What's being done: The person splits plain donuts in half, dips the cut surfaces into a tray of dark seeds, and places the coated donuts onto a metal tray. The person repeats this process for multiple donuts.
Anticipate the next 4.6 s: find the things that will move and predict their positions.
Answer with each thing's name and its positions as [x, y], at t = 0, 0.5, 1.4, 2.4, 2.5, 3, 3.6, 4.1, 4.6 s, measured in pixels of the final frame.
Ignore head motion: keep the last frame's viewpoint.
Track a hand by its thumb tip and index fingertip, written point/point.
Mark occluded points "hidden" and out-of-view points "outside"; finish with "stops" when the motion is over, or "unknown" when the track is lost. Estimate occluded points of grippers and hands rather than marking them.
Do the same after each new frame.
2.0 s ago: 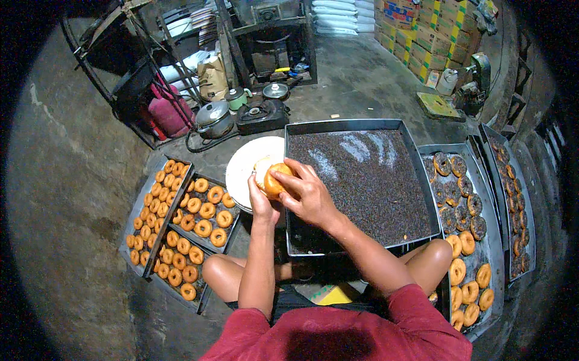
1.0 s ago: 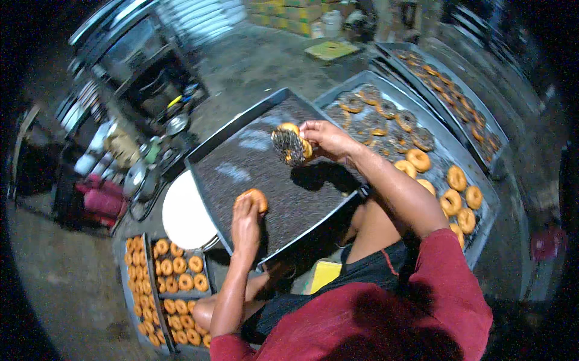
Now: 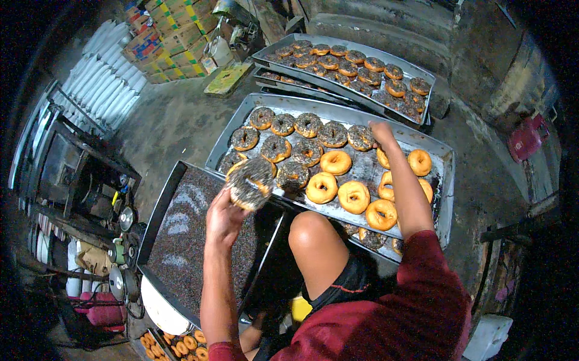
ring donut: [360, 137] [278, 159] stops
ring donut: [251, 182] [339, 158] [363, 167] stops
ring donut: [322, 188] [322, 188] [233, 206] [164, 312] [161, 330] [174, 356] [161, 307] [154, 309] [156, 297]
ring donut: [385, 157] [385, 157] [401, 146] [156, 305] [152, 324] [161, 309] [136, 291] [135, 303] [156, 285]
left hand: [230, 187]/[240, 179] [315, 150]/[324, 151] [221, 203]/[228, 196] [163, 312]/[159, 295] [162, 331]/[156, 318] [176, 357]/[173, 357] [163, 303]/[157, 303] [150, 313]/[149, 296] [157, 300]/[154, 284]
right hand: [368, 122]/[369, 131] [356, 140]/[346, 138] [399, 143]/[405, 142] [178, 300]/[159, 284] [170, 319]/[143, 303] [164, 308]/[159, 302] [132, 279]/[128, 277] [144, 299]/[128, 288] [167, 285]/[149, 276]

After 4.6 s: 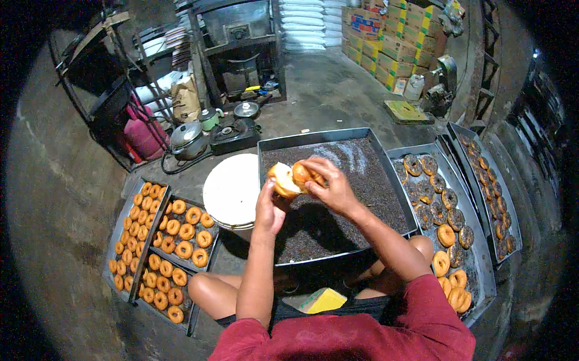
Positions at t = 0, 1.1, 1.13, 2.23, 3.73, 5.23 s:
ring donut: [283, 180] [312, 217] [312, 218] [309, 217] [429, 242] [429, 242]
ring donut: [307, 174] [328, 215] [326, 214] [469, 235] [472, 246] [472, 246]
ring donut: [446, 236] [446, 236] [446, 236] [446, 236] hidden [198, 214]
ring donut: [441, 264] [441, 264] [441, 264] [441, 264] [441, 261] [238, 194]
left hand: [277, 182]/[282, 170] [308, 226]/[303, 218] [309, 226]/[303, 218] [300, 231]/[306, 220] [419, 218]/[422, 217] [189, 214]/[198, 205]
right hand: [308, 184]/[303, 163] [329, 225]/[328, 219] [328, 224]/[327, 219] [481, 235]/[478, 230] [432, 271]/[449, 256] [243, 201]/[235, 187]

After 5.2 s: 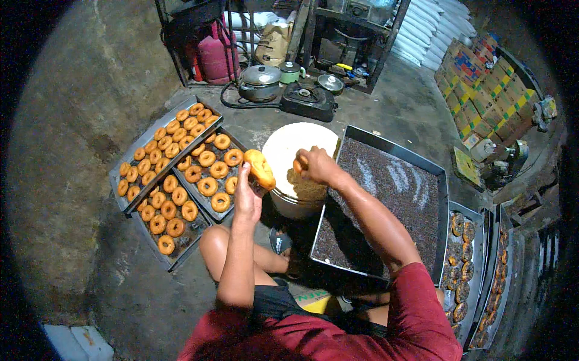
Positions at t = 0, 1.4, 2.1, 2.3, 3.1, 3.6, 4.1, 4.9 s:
ring donut: [260, 169] [353, 178] [359, 200] [357, 201] [365, 229] [376, 242] [417, 229] [438, 353]
ring donut: [301, 165] [373, 201] [402, 206] [396, 211] [386, 232] [467, 288] [425, 321] [425, 321]
left hand: [246, 163]/[258, 157] [343, 184]/[348, 169] [348, 196]/[352, 182] [350, 202]/[350, 183] [360, 240]/[365, 221] [362, 249]/[371, 245] [414, 219]/[415, 222] [432, 247]/[430, 241]
right hand: [303, 174]/[300, 156] [366, 212]/[374, 187] [387, 217]/[397, 198] [383, 219]/[392, 200] [385, 232]/[385, 229] [465, 288]/[463, 286] [447, 302]/[445, 301] outside/[440, 360]

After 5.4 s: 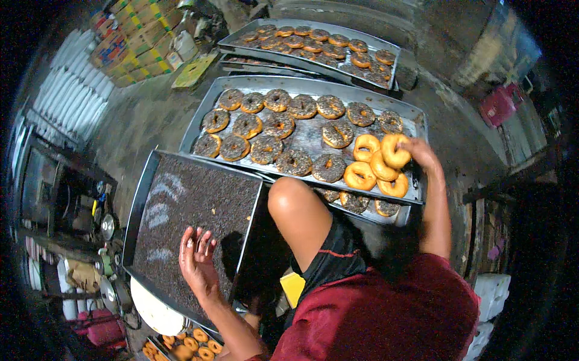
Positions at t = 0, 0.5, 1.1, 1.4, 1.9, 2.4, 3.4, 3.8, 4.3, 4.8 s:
ring donut: [395, 150] [221, 228] [148, 319] [172, 313] [132, 295] [150, 325] [175, 285] [154, 229] [314, 130] hidden
ring donut: [384, 166] [245, 202] [173, 304] [178, 340] [173, 281] [163, 302] [174, 299] [196, 267] [183, 273] [186, 220]
left hand: [189, 241]/[191, 227] [182, 243]/[202, 209] [161, 338]/[152, 320] outside/[167, 353] [170, 294]/[163, 290] [150, 326]/[143, 311] [169, 311]/[154, 312] [197, 282]/[191, 277] [184, 281]/[181, 278] [167, 238]/[175, 228]
right hand: [396, 149]/[399, 149] [238, 203]/[232, 184] [160, 314]/[137, 306] [174, 310]/[166, 307] [129, 283]/[123, 277] [162, 314]/[141, 310] [184, 279]/[179, 277] [159, 211]/[160, 211] [306, 115]/[309, 117] [263, 124]/[265, 125]

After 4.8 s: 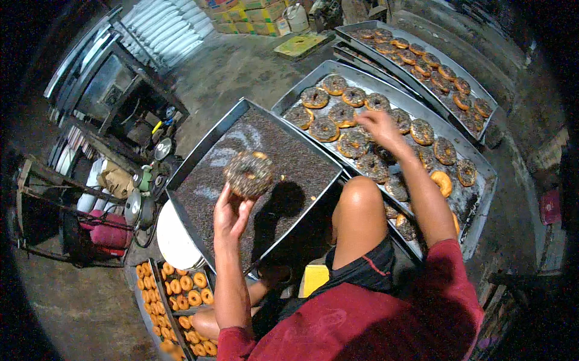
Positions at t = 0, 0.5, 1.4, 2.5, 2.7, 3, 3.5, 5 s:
ring donut: [249, 174] [371, 146] hidden hidden hidden hidden hidden hidden
ring donut: [441, 184] [441, 184] [441, 184] [251, 172] [174, 249] [165, 265] [173, 220] [207, 217]
ring donut: [422, 205] [422, 205] [422, 205] [277, 178] [202, 215] [190, 249] [181, 257] [207, 227]
left hand: [226, 183]/[238, 177] [355, 140]/[363, 140] [265, 158]/[272, 142] [219, 206]/[236, 179] [173, 241]/[178, 217] [166, 269]/[162, 253] [167, 269]/[157, 266] [183, 244]/[181, 225]
right hand: [358, 120]/[358, 121] [400, 135]/[388, 132] [441, 183]/[446, 179] [272, 178]/[264, 155] [203, 255]/[183, 238] [179, 260]/[156, 251] [175, 219]/[168, 212] [227, 218]/[212, 202]

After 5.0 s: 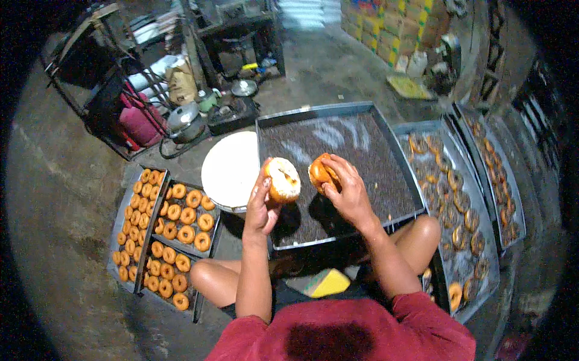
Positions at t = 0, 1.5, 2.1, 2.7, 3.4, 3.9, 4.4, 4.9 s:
ring donut: [323, 172] [449, 270] [449, 270] [449, 270] hidden hidden hidden hidden
ring donut: [282, 180] [275, 210] [306, 170] [446, 224] hidden hidden hidden hidden
ring donut: [455, 295] [455, 295] [455, 295] [455, 295] [458, 291] [442, 160] [224, 159] [228, 150]
ring donut: [203, 241] [203, 241] [203, 241] [203, 241] [203, 241] [203, 241] [203, 241] [187, 230]
left hand: [268, 179]/[270, 161] [299, 227]/[305, 216] [313, 168]/[317, 166] [357, 173]/[359, 163] [358, 199]/[365, 191] [178, 211]/[179, 204] [201, 241]/[198, 244] [185, 230]/[188, 226]
right hand: [326, 185]/[326, 163] [453, 261]/[451, 267] [408, 186]/[398, 179] [479, 233]/[476, 228] [456, 294]/[461, 294] [467, 165]/[450, 147] [237, 165]/[226, 149] [229, 147]/[229, 139]

